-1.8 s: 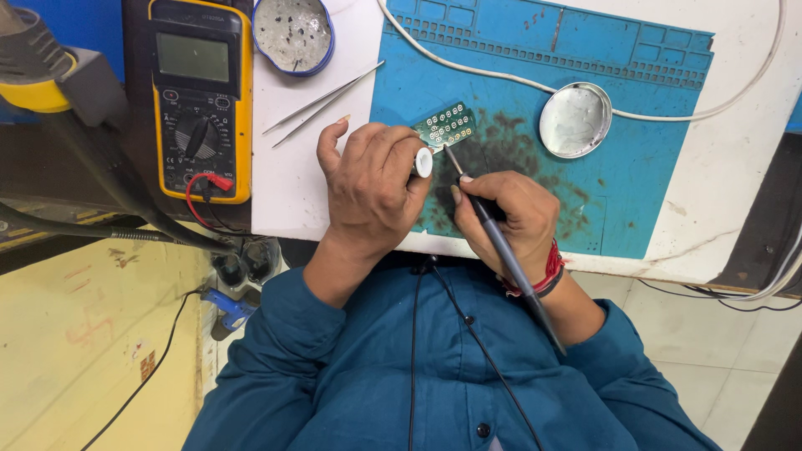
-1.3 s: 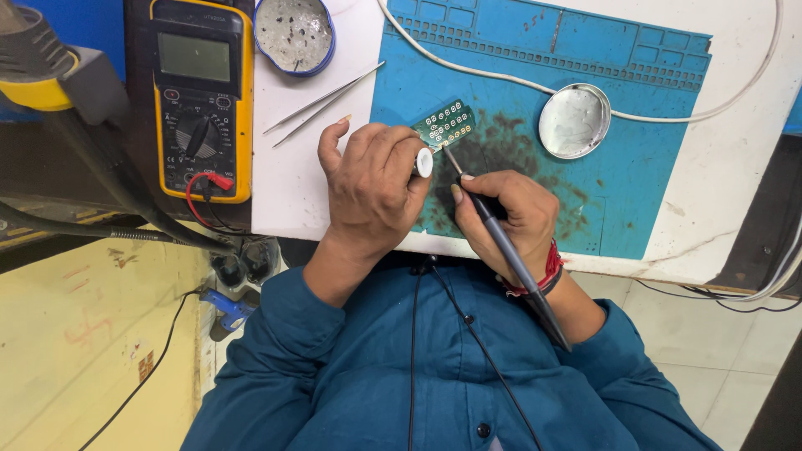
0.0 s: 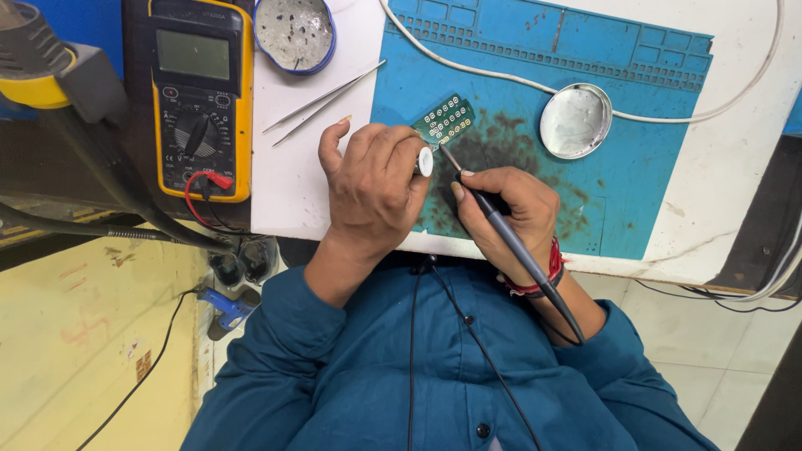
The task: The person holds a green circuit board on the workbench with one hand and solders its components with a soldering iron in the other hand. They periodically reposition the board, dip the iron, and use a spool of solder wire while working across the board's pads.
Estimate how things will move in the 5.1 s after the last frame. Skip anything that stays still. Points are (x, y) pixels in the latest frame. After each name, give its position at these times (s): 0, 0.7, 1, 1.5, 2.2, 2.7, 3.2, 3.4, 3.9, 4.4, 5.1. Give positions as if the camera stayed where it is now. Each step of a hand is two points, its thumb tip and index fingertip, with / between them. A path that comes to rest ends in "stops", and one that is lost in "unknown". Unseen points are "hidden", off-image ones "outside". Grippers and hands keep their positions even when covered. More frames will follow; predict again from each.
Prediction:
grey soldering iron: (500, 225) (501, 221) (504, 219) (506, 215) (510, 213) (510, 214) (512, 211) (513, 211) (515, 212) (513, 212) (510, 218)
white solder wire spool: (424, 162) (423, 162) (424, 162) (424, 162) (416, 158) (341, 126) (327, 121) stops
metal tweezers: (325, 100) (325, 100) (325, 100) (325, 100) (325, 100) (325, 100) (325, 100) (323, 97) (312, 102) (230, 80) (249, 70)
left hand: (424, 159)/(420, 148) (421, 158)/(418, 147) (423, 158)/(419, 148) (421, 159)/(420, 146) (422, 154)/(416, 143) (355, 130)/(331, 92) (304, 110)/(291, 85) (303, 120)/(296, 97) (292, 114)/(284, 108) (282, 64)/(269, 41) (290, 54)/(282, 42)
right hand: (461, 190)/(470, 178) (461, 188)/(472, 175) (462, 186)/(472, 172) (464, 182)/(475, 168) (469, 179)/(482, 162) (469, 180)/(481, 161) (473, 177)/(487, 157) (472, 178)/(487, 156) (478, 177)/(482, 155) (473, 179)/(479, 157) (471, 181)/(474, 159)

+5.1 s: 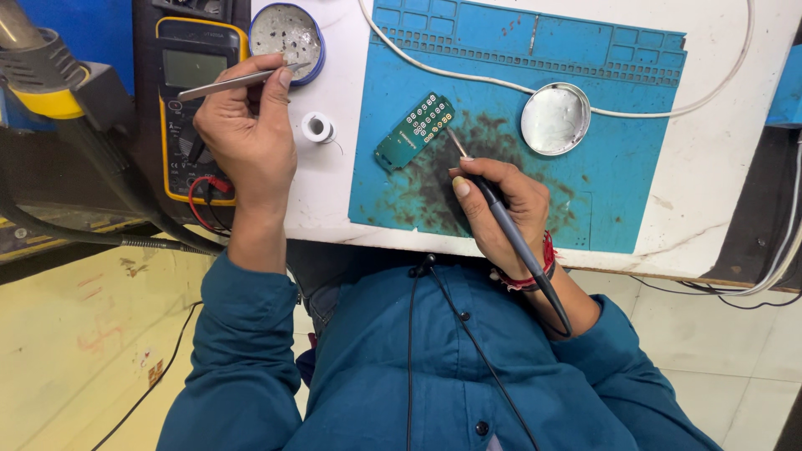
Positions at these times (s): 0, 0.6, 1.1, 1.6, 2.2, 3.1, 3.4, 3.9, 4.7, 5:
grey soldering iron: (501, 217) (478, 214) (448, 218) (458, 185) (514, 208) (525, 214) (520, 220) stops
metal tweezers: (243, 81) (231, 138) (251, 174) (316, 167) (352, 167) (379, 168) (391, 166) stops
green circuit board: (415, 132) (415, 132) (435, 133) (427, 136) (448, 167) stops
left hand: (286, 69)/(278, 58) (281, 115)/(268, 107) (300, 152)/(284, 145) (359, 154)/(349, 146) (398, 156)/(395, 145) (418, 163)/(418, 153) (423, 163)/(424, 151) stops
right hand: (462, 183)/(464, 161) (436, 185)/(445, 153) (421, 204)/(415, 163) (426, 174)/(450, 115) (477, 175)/(481, 133) (490, 184)/(495, 158) (484, 191)/(488, 179) stops

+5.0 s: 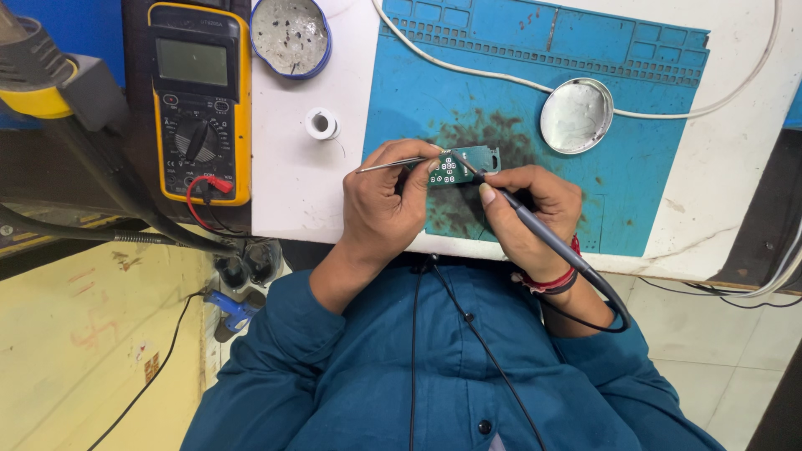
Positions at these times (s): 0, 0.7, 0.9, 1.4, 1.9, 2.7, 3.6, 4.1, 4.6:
grey soldering iron: (528, 218) (529, 219) (528, 220) (536, 212) (545, 208) (534, 227) stops
metal tweezers: (400, 163) (396, 161) (398, 161) (438, 107) (438, 75) stops
left hand: (430, 158)/(433, 147) (429, 157)/(430, 149) (429, 158)/(431, 150) (426, 116)/(434, 73) (430, 135)/(444, 95) (450, 194)/(442, 148) stops
right hand: (488, 187)/(490, 179) (490, 188)/(492, 180) (488, 190)/(490, 181) (498, 174)/(512, 161) (511, 173)/(513, 159) (493, 193)/(503, 190) (494, 191)/(504, 188) stops

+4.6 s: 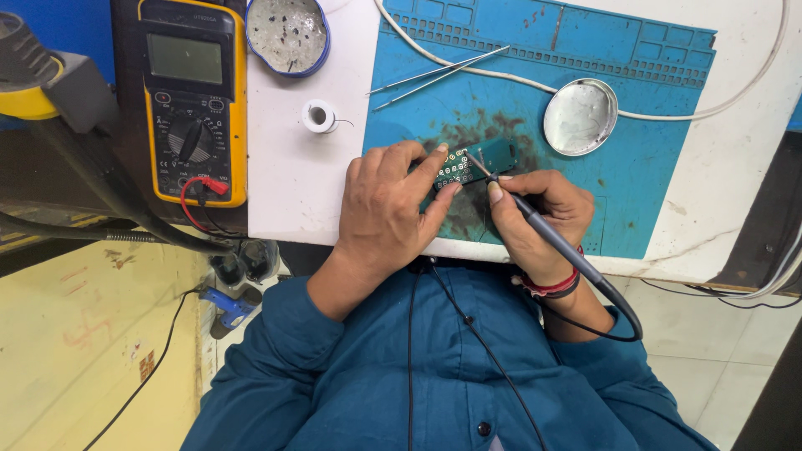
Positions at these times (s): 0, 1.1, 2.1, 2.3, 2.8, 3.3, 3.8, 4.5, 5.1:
grey soldering iron: (538, 223) (541, 222) (541, 221) (541, 222) (543, 220) (682, 179) outside (752, 170) (562, 217)
right hand: (497, 188)/(504, 184) (497, 187)/(505, 183) (498, 187)/(506, 183) (497, 186)/(507, 183) (501, 185)/(511, 182) (658, 153)/(685, 139) outside/(798, 117) (732, 136)/(778, 112) (531, 184)/(531, 162)

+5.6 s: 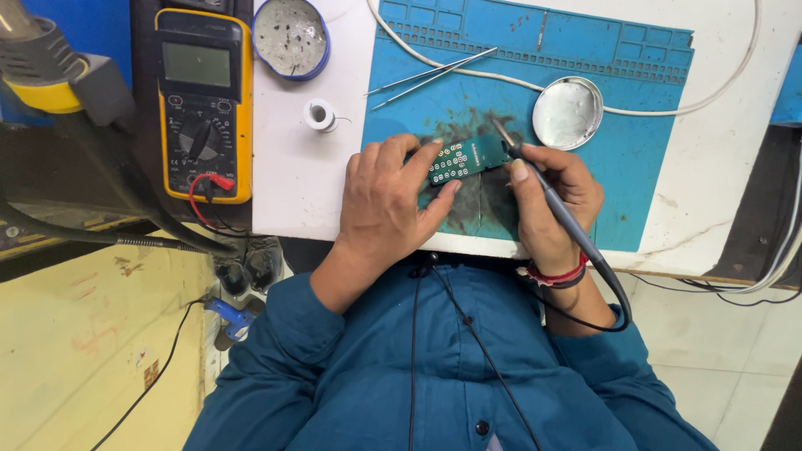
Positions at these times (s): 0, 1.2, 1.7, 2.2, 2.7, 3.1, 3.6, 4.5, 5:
grey soldering iron: (556, 207) (543, 224) (541, 223) (532, 221) (533, 221) (533, 221) (535, 223) (536, 226) (536, 230)
right hand: (521, 169)/(528, 154) (499, 186)/(509, 180) (493, 187)/(505, 182) (485, 185)/(494, 179) (486, 187)/(495, 180) stops

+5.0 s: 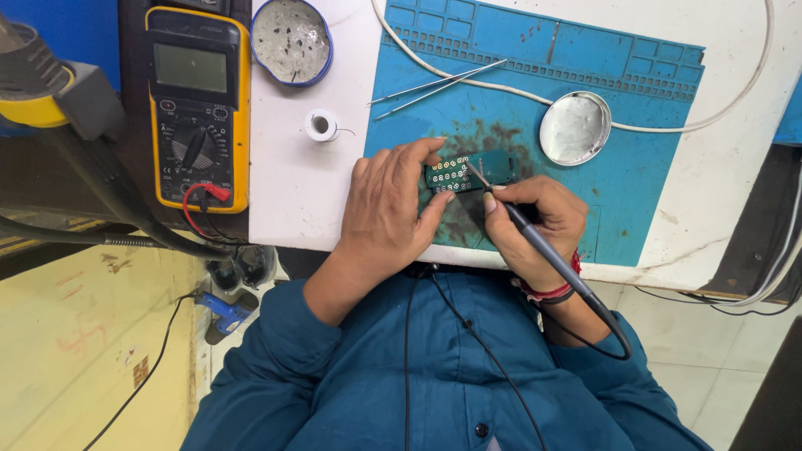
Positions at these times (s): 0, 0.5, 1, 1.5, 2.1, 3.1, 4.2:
left hand: (448, 198)/(439, 139) (448, 197)/(437, 147) (448, 197)/(438, 152) (448, 197)/(437, 153) (448, 197)/(436, 153) (447, 197)/(433, 154) (444, 197)/(431, 157)

